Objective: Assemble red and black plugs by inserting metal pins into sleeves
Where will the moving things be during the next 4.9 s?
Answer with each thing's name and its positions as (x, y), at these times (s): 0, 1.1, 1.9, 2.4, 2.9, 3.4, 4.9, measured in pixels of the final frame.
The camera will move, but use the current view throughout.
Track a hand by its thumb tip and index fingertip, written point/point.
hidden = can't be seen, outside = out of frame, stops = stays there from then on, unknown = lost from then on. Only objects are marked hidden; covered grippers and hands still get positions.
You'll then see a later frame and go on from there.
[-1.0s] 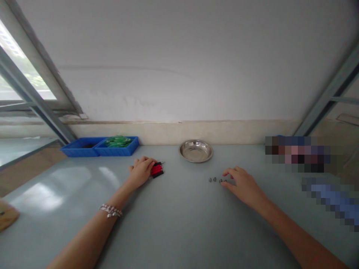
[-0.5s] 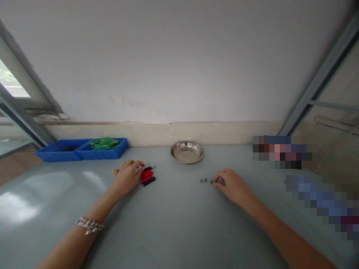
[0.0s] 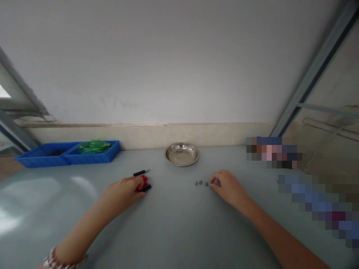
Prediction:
black sleeve plug: (146, 188) (171, 196) (181, 207) (181, 200) (182, 202) (182, 200) (139, 162)
small metal pin: (211, 183) (196, 187) (191, 198) (193, 196) (192, 197) hidden (148, 159)
left hand: (142, 193)/(142, 191) (164, 204)/(161, 210) (172, 215)/(167, 222) (176, 206)/(171, 215) (178, 205)/(170, 224) (178, 206)/(170, 213) (135, 169)/(133, 169)
right hand: (212, 185)/(211, 184) (195, 189)/(195, 188) (188, 201)/(190, 200) (191, 200)/(191, 197) (191, 199)/(190, 198) (191, 197)/(192, 195) (195, 193)/(192, 191)

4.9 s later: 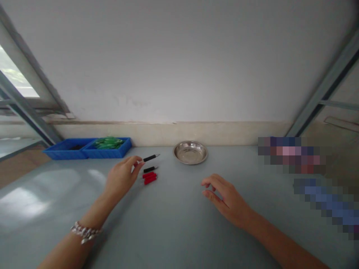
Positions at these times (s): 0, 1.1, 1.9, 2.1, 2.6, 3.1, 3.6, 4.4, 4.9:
black sleeve plug: (149, 158) (149, 168) stops
red sleeve plug: (150, 181) (150, 181) (150, 181) (151, 180) (155, 179) (189, 197) (191, 197) (191, 194) (192, 194)
small metal pin: (158, 155) (157, 168) hidden hidden hidden hidden hidden hidden hidden
small metal pin: hidden hidden (214, 183) (214, 182) (212, 179) (199, 194) (202, 195) stops
left hand: (145, 165)/(144, 164) (139, 170)/(148, 166) (145, 184)/(145, 183) (144, 185)/(144, 184) (149, 183)/(149, 184) (180, 202)/(181, 206) (182, 203)/(184, 205) (182, 199)/(185, 201) (182, 198)/(186, 200)
right hand: (204, 191)/(201, 189) (214, 179)/(211, 179) (213, 187)/(212, 182) (214, 186)/(213, 183) (213, 180)/(210, 180) (200, 197)/(199, 195) (200, 198)/(201, 197) (200, 192)/(204, 203) (201, 197)/(203, 202)

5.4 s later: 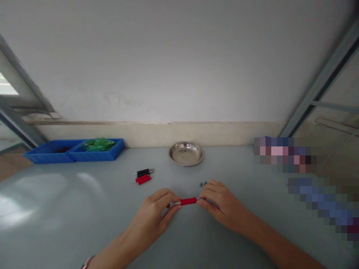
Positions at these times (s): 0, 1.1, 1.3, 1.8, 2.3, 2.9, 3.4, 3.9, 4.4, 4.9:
red sleeve plug: (188, 201) (188, 200) (188, 200) (188, 199) (189, 201) (190, 201) (161, 173) (141, 168) (143, 169) (143, 169)
small metal pin: (199, 200) (198, 199) (198, 199) (199, 197) (201, 199) (202, 201) (171, 170) (149, 164) hidden hidden
left hand: (178, 205)/(182, 205) (176, 203)/(179, 204) (176, 203)/(181, 201) (178, 203)/(177, 208) (182, 201)/(175, 218) (179, 204)/(179, 212) (155, 177)/(156, 175) (134, 169)/(135, 169) (132, 171)/(139, 168) (131, 172)/(142, 168)
right hand: (197, 203)/(200, 207) (197, 202)/(199, 208) (197, 200)/(197, 205) (197, 202)/(195, 202) (199, 205)/(195, 204) (200, 205)/(199, 209) (201, 197)/(198, 194) (208, 188)/(206, 192) (208, 184)/(205, 181) (207, 186)/(205, 185)

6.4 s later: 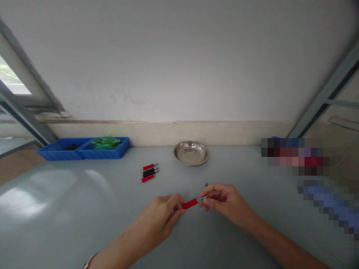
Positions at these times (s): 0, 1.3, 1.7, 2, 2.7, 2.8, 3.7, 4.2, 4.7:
red sleeve plug: (190, 204) (192, 203) (192, 204) (193, 205) (195, 203) (194, 203) (145, 161) (147, 167) (147, 170)
small metal pin: (203, 199) (203, 199) (203, 200) hidden hidden hidden (152, 157) hidden hidden
left hand: (184, 210)/(184, 214) (183, 209)/(185, 211) (184, 209)/(186, 211) (183, 209)/(186, 210) (185, 207)/(186, 208) (185, 207)/(187, 207) (142, 163)/(143, 161) (141, 166)/(146, 164) (140, 167)/(148, 168)
right hand: (202, 202)/(200, 198) (201, 204)/(200, 198) (202, 205)/(201, 205) (202, 204)/(204, 210) (203, 201)/(206, 211) (203, 201)/(205, 211) (207, 198)/(203, 200) (216, 183)/(214, 186) (210, 186)/(205, 180)

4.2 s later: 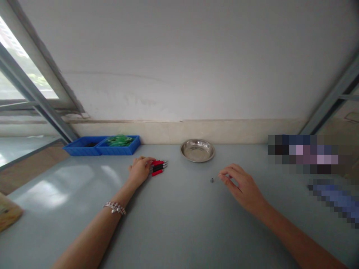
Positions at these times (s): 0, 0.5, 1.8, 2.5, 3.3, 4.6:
red sleeve plug: (158, 173) (158, 173) (160, 180) (197, 190) (198, 190) (199, 192)
small metal pin: (212, 180) (212, 180) (215, 177) (208, 189) (209, 188) (210, 190)
left hand: (151, 161)/(155, 160) (150, 161)/(157, 163) (153, 184)/(152, 184) (188, 194)/(189, 197) stops
right hand: (221, 176)/(219, 179) (215, 180)/(211, 175) (217, 179)/(212, 177) (207, 191)/(205, 190) (207, 190)/(206, 187) (207, 192)/(208, 197)

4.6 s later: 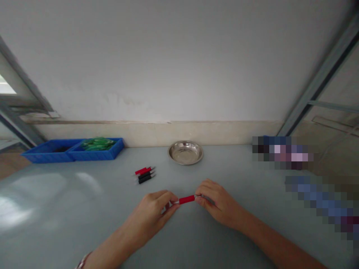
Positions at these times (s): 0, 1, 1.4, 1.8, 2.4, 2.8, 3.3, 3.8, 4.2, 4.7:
black sleeve plug: (144, 176) (144, 176) (144, 176) (144, 176) (146, 182) (148, 186) (147, 185) (158, 193) (170, 196) (173, 197)
black sleeve plug: (145, 179) (145, 179) (145, 179) (145, 179) (147, 185) (148, 189) (148, 188) (160, 195) (170, 199) (174, 200)
red sleeve plug: (145, 172) (145, 172) (145, 172) (145, 172) (146, 175) (147, 181) (147, 182) (159, 188) (170, 191) (173, 192)
red sleeve plug: (141, 171) (141, 171) (141, 171) (141, 171) (142, 175) (145, 180) (144, 180) (156, 186) (167, 188) (170, 189)
red sleeve plug: (187, 200) (139, 166) (141, 167) (142, 168) (143, 172) (146, 174) (144, 177) (157, 182) (168, 184) (172, 185)
small metal pin: (197, 197) (147, 163) hidden hidden hidden hidden hidden hidden hidden hidden
left hand: (176, 204)/(177, 208) (134, 168)/(135, 168) (134, 170)/(138, 167) (136, 168)/(143, 165) (149, 175)/(150, 169) (150, 193)/(150, 171) (147, 193)/(143, 179) (156, 200)/(157, 183) (166, 204)/(170, 184) (170, 206)/(175, 185)
right hand: (195, 199)/(196, 204) (196, 197)/(194, 191) (196, 197)/(194, 194) (196, 197)/(195, 198) (196, 197)/(196, 201) stops

